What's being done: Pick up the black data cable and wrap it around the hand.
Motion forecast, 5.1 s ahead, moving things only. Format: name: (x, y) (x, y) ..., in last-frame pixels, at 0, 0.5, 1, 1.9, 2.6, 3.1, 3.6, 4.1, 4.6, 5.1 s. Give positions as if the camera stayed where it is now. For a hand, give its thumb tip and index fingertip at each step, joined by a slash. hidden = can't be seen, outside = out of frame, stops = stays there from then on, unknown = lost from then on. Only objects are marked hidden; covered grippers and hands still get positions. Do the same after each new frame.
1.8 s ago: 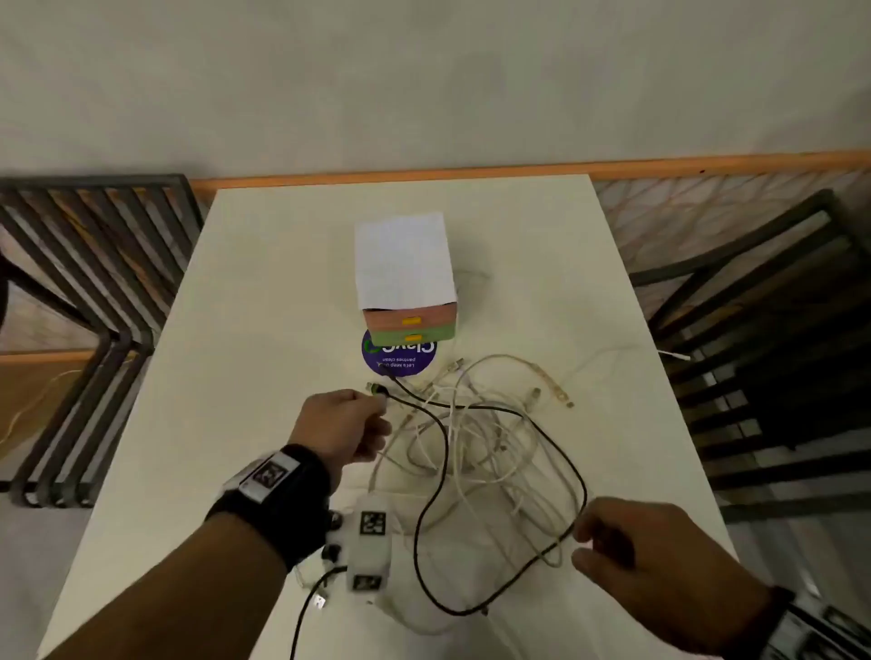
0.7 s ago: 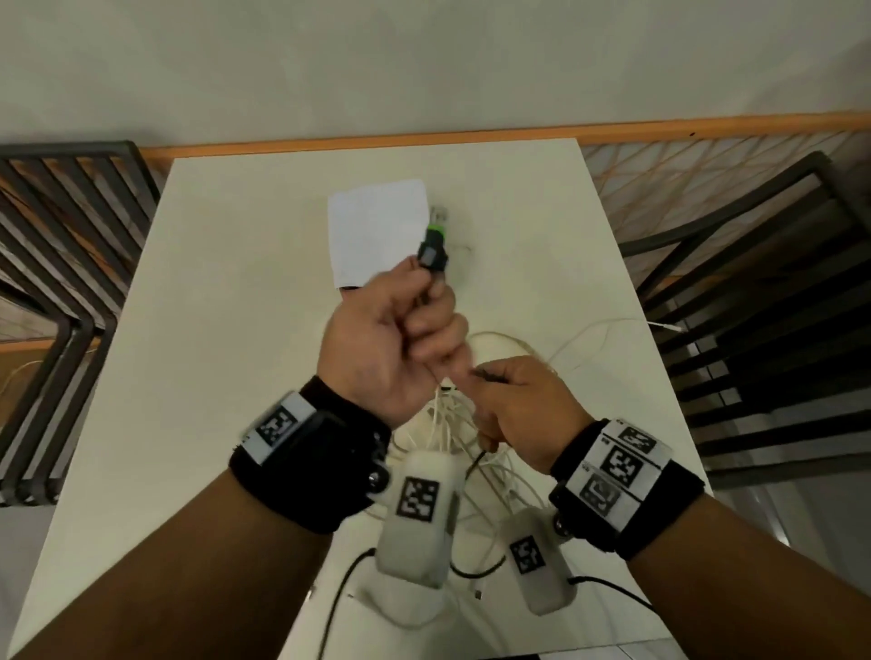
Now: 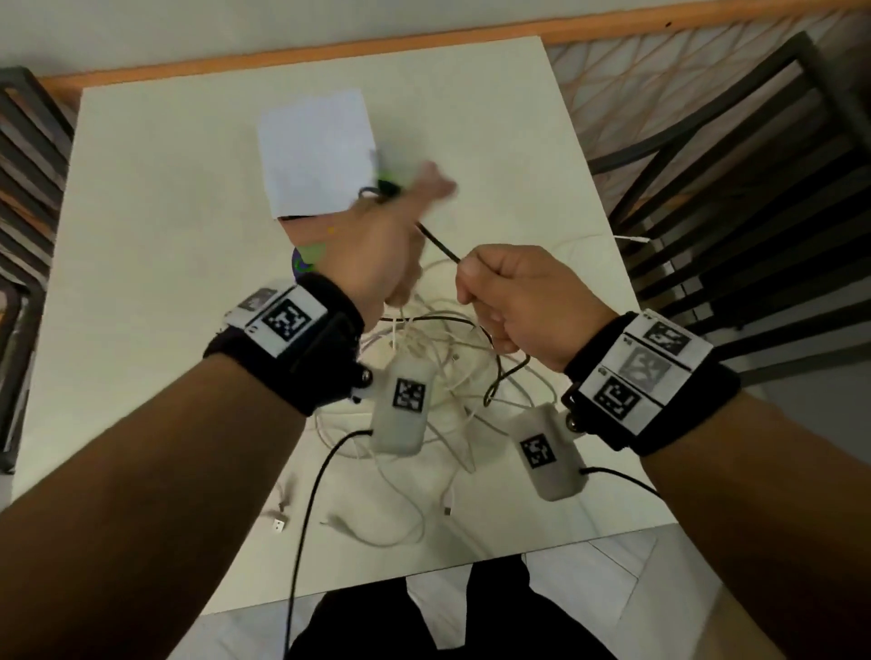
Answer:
black data cable with green plugs: (501, 365) (446, 247) (255, 203) (278, 133) (560, 240) (648, 272) (622, 270) (652, 278) (422, 386) (415, 379)
thin white data cable: (585, 238) (585, 238) (585, 238) (585, 238) (585, 238) (585, 238) (585, 238) (585, 238) (585, 238) (415, 302)
left hand: (442, 176)/(448, 221) (426, 166)/(460, 184) (450, 196)/(458, 213) (411, 169)/(420, 210) (649, 267)/(638, 300) (726, 311)/(687, 342) (740, 330)/(693, 365) (633, 249)/(580, 311) (381, 292)/(367, 313) (382, 290)/(362, 301)
right hand: (463, 262)/(468, 302) (455, 268)/(457, 298) (460, 273)/(458, 304) (458, 287)/(449, 308) (631, 319)/(619, 341) (720, 362)/(700, 370) (743, 366)/(727, 373) (603, 361)/(600, 262) (410, 274)/(415, 264) (385, 260)/(389, 260)

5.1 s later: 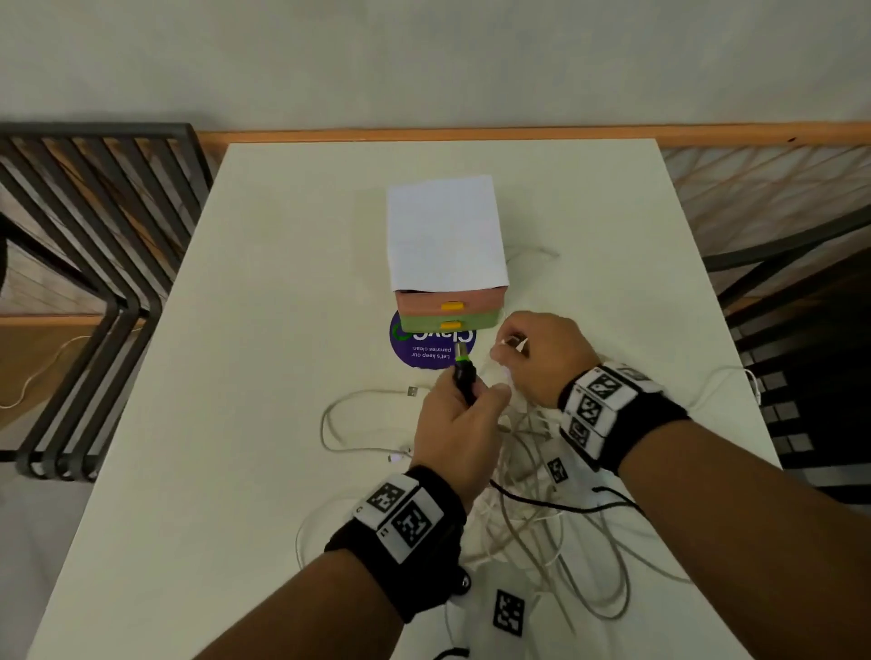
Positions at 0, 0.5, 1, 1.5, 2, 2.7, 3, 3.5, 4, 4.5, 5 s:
black data cable with green plugs: (544, 505) (563, 465) (540, 453) (500, 485) (470, 459) (490, 469) (611, 471) outside outside (743, 557) (589, 400)
thin white data cable: (520, 395) (554, 405) (534, 385) (505, 395) (446, 388) (487, 372) (668, 390) outside outside outside (782, 460)
left hand: (506, 388)/(487, 398) (528, 368)/(522, 359) (455, 302)/(469, 348) (484, 336)/(489, 371) (432, 309)/(450, 340) (471, 306)/(488, 312) (652, 303)/(659, 360) outside outside (737, 430)/(756, 460) (666, 402)/(618, 424)
right hand: (495, 346)/(499, 346) (514, 331)/(537, 359) (508, 383)/(507, 392) (485, 356)/(470, 376) (463, 386)/(454, 414) (483, 371)/(473, 390) (635, 409)/(614, 413) (815, 516)/(798, 535) (864, 523)/outside (740, 413)/(696, 405) (631, 462)/(628, 507)

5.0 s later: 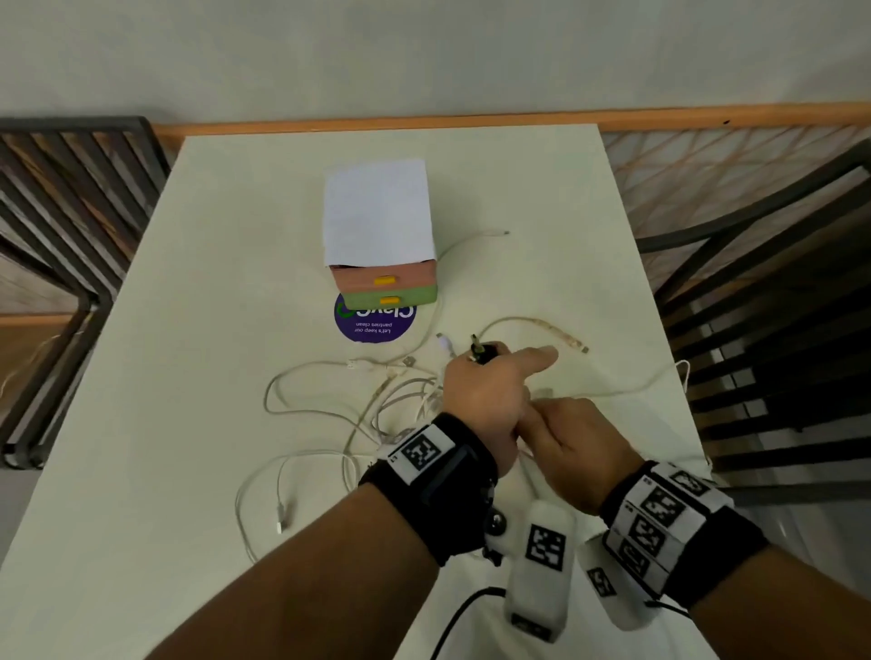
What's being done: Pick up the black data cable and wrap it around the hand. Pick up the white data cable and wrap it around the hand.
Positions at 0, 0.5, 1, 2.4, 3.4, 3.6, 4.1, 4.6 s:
black data cable with green plugs: (485, 354) (423, 446) (417, 445) (453, 455) (428, 414) (451, 432) (515, 426) (734, 431)
thin white data cable: (626, 391) (592, 372) (582, 372) (634, 380) (631, 392) (630, 392) (690, 383) (744, 487)
white data cable with white USB plug: hidden (440, 383) (432, 370) (450, 307) (366, 222) (414, 264) (521, 244) (748, 348)
left hand: (554, 354)/(506, 373) (391, 355)/(367, 369) (421, 347)/(386, 360) (458, 323)/(428, 374) (431, 269)/(431, 285) (458, 299)/(455, 320) (535, 272)/(545, 282) (751, 279)/(708, 360)
right hand: (511, 404)/(526, 453) (428, 350)/(460, 367) (426, 333)/(427, 359) (466, 308)/(463, 334) (470, 345)/(459, 379) (473, 331)/(457, 365) (540, 294)/(535, 341) (734, 365)/(701, 377)

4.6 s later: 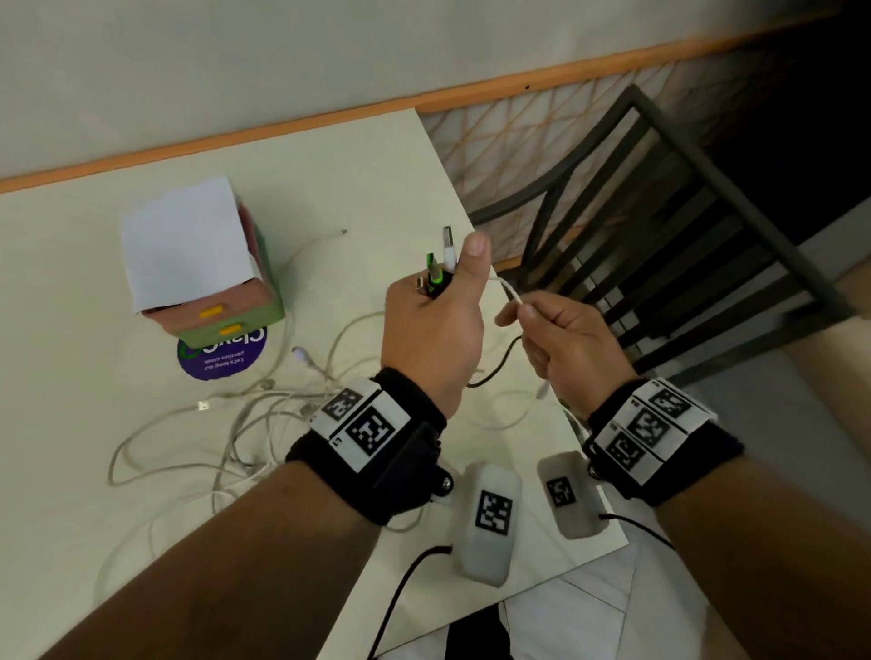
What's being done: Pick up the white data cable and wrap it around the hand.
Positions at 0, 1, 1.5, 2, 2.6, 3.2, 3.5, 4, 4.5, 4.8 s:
black data cable with green plugs: (495, 370) (438, 274) (387, 301) (462, 428) (341, 410) (180, 471) (183, 457) (245, 415) (318, 401) (300, 418)
thin white data cable: (510, 415) (538, 307) (521, 313) (485, 328) (438, 348) (319, 356) (321, 354) (403, 339) (445, 318) (451, 316)
white data cable with white USB plug: (512, 293) (467, 263) (447, 380) (399, 395) (341, 413) (107, 406) (92, 396) (169, 319) (293, 366) (250, 303)
long off-white data cable: (283, 347) (283, 347) (283, 347) (283, 347) (279, 340) (275, 335) (211, 359) (227, 340) (272, 300) (268, 287)
left hand: (479, 235)/(458, 315) (503, 271)/(451, 342) (449, 296)/(416, 320) (432, 340)/(440, 332) (295, 328)/(268, 355) (164, 403)/(95, 440) (168, 381)/(103, 421) (215, 315)/(210, 322) (311, 351)/(249, 384) (279, 291)/(283, 286)

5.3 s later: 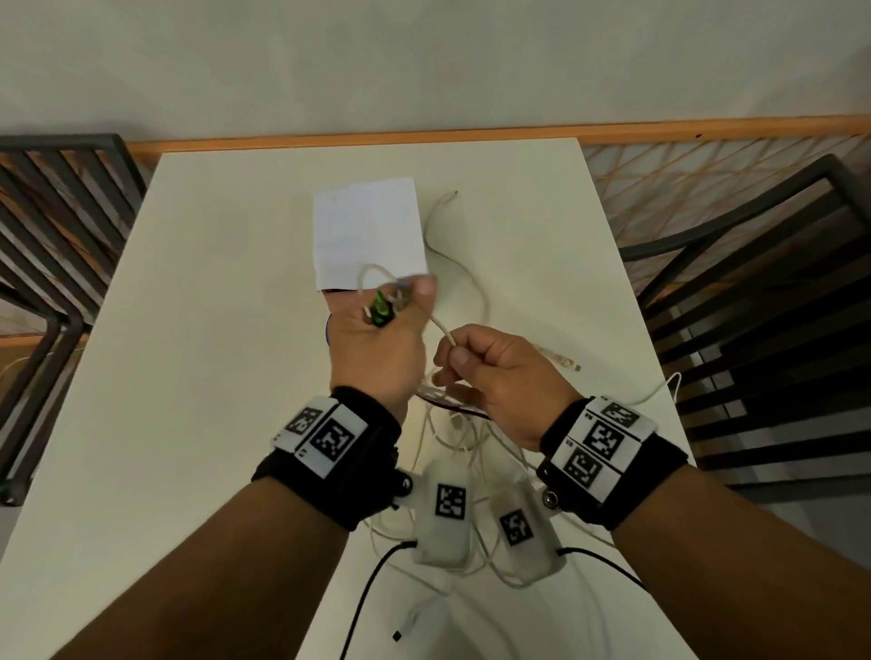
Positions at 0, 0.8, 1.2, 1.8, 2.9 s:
black data cable with green plugs: (460, 411) (438, 417) (435, 400) (435, 396) (635, 437)
thin white data cable: (657, 391) (638, 394) (644, 394) (671, 392) hidden
white data cable with white USB plug: (449, 400) (427, 398) (428, 381) (439, 379) (661, 445)
long off-white data cable: (442, 327) (430, 329) (417, 326) (409, 241) (528, 254)
left hand: (434, 277)/(428, 287) (427, 288)/(427, 312) (402, 272)/(408, 281) (363, 256)/(371, 286) (635, 254)/(629, 271)
right hand: (451, 354)/(436, 364) (435, 355)/(420, 374) (440, 362)/(426, 377) (479, 355)/(480, 392) (670, 324)/(653, 360)

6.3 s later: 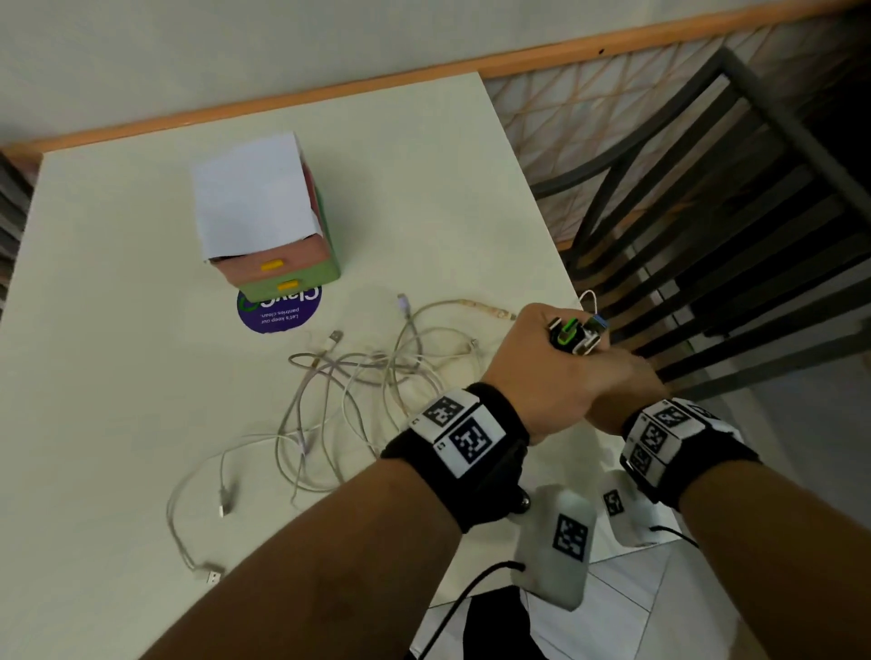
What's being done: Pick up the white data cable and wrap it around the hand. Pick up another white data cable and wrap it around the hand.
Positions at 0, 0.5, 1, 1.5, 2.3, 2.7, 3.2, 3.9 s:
black data cable with green plugs: (566, 333) (508, 401) (364, 411) (331, 421) (366, 373) (392, 385) (360, 358) (369, 379)
thin white data cable: (589, 298) (540, 306) (496, 313) (443, 318) (501, 300) (533, 289) (526, 279) (529, 292)
white data cable with white USB plug: (585, 340) (510, 394) (366, 403) (297, 351) (365, 349) (326, 268) (352, 345) (356, 354)
long off-white data cable: (596, 331) (511, 397) (368, 405) (329, 411) (368, 357) (387, 366) (359, 349) (365, 360)
beige-white data cable: (302, 435) (302, 435) (302, 435) (287, 406) (364, 273) (363, 382) (373, 288) (348, 301)
left hand: (618, 365)/(582, 371) (514, 324)/(513, 322) (357, 343)/(324, 363) (327, 364)/(302, 376) (347, 276)/(296, 295) (369, 250)/(372, 286) (334, 274)/(283, 295) (324, 248)/(330, 260)
right hand: (569, 378)/(583, 387) (490, 331)/(454, 285) (361, 312)/(350, 305) (341, 341)/(339, 342) (410, 182)/(406, 178) (359, 309)/(362, 308) (391, 280)/(403, 293) (348, 285)/(341, 309)

